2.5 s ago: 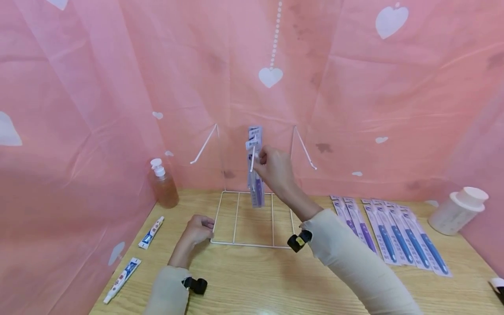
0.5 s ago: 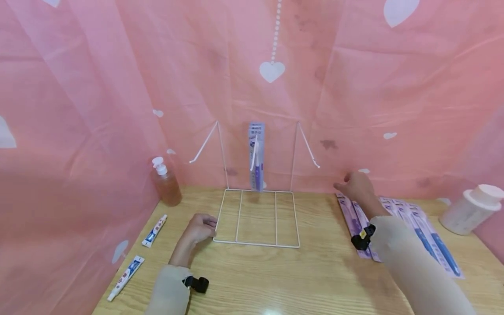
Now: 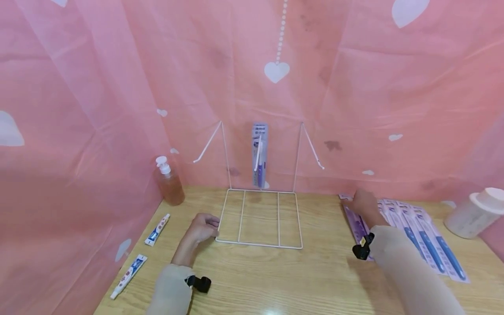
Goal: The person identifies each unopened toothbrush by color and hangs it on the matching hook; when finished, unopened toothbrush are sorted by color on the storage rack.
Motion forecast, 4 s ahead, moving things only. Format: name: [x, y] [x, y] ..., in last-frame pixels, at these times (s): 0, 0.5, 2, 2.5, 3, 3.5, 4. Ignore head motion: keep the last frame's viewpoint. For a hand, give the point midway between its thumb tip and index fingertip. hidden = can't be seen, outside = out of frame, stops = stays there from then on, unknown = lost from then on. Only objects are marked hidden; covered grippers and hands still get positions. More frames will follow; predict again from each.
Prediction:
packaged purple toothbrush: [354, 222] [355, 224] [287, 205] [266, 208] [261, 203] [257, 180] hidden
right hand: [358, 203] [362, 206] [294, 189] [274, 192] [269, 185] [268, 167] unknown

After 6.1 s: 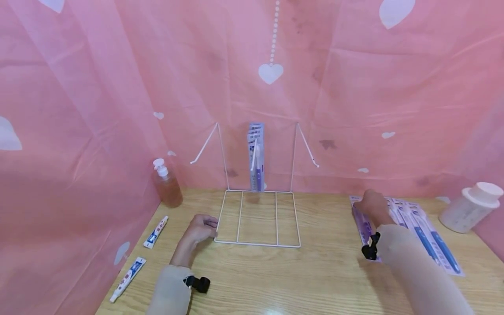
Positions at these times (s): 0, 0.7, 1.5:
right hand: [369, 207] [364, 194] unknown

